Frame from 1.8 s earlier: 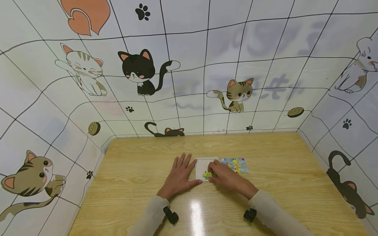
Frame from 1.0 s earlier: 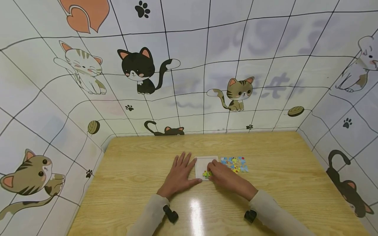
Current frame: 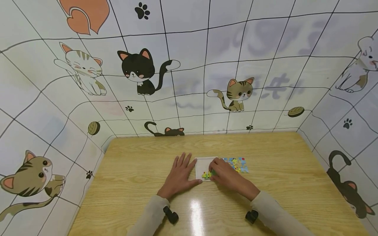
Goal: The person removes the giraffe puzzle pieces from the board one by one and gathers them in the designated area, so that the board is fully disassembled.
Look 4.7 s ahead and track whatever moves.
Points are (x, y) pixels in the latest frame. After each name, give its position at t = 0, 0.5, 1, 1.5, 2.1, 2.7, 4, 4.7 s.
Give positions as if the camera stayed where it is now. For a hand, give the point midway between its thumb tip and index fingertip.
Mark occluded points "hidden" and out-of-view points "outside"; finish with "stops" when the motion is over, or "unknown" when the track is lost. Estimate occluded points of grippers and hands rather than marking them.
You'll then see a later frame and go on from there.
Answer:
yellow and green giraffe puzzle piece: (206, 175) (206, 174) (207, 173) (215, 170) (208, 174) stops
right hand: (213, 176) (212, 173) (213, 171) (222, 169) (211, 171) (212, 173) stops

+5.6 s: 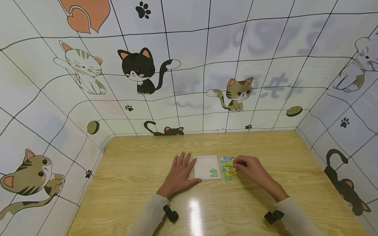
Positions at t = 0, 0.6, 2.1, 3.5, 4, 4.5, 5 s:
yellow and green giraffe puzzle piece: (230, 165) (238, 172) (235, 174) hidden hidden hidden hidden
right hand: (236, 166) (245, 174) (243, 177) (218, 171) (215, 172) (216, 172) (218, 170)

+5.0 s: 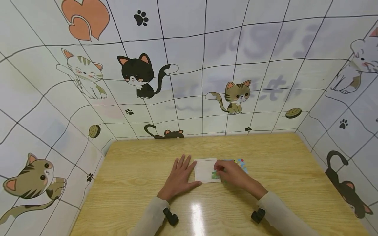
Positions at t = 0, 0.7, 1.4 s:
green corner puzzle piece: (216, 175) (233, 170) (244, 176)
right hand: (218, 173) (234, 169) (247, 172)

